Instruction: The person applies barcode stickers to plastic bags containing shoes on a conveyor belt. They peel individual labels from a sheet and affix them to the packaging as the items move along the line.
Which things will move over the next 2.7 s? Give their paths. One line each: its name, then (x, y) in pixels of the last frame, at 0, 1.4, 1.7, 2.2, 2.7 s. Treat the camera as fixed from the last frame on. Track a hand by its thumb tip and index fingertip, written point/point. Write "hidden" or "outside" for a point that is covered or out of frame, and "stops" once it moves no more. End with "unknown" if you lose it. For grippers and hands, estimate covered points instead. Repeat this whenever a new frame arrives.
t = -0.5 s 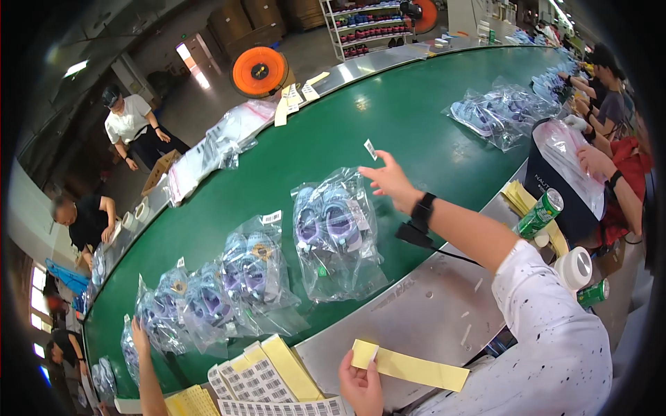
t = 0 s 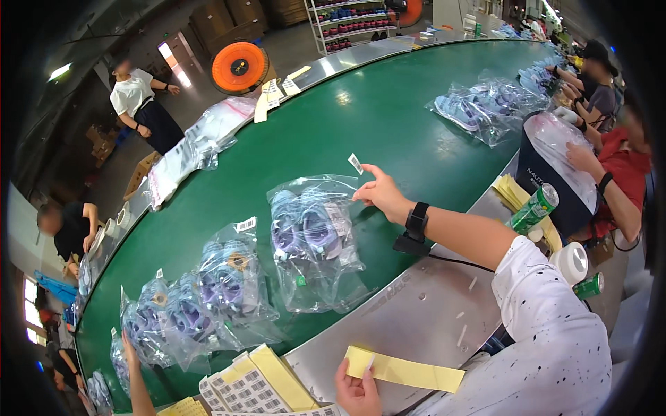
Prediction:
white barcode sticker: (356, 163) (321, 186) (325, 189) (312, 193) hidden
left hand: (368, 373)/(352, 360) (372, 371)/(354, 359) (370, 371)/(353, 359) (357, 362)/(338, 350) (355, 379)/(346, 369)
right hand: (357, 194)/(361, 169) (325, 184)/(329, 177) (331, 188)/(340, 168) (433, 296)/(426, 282) (414, 291)/(410, 282)

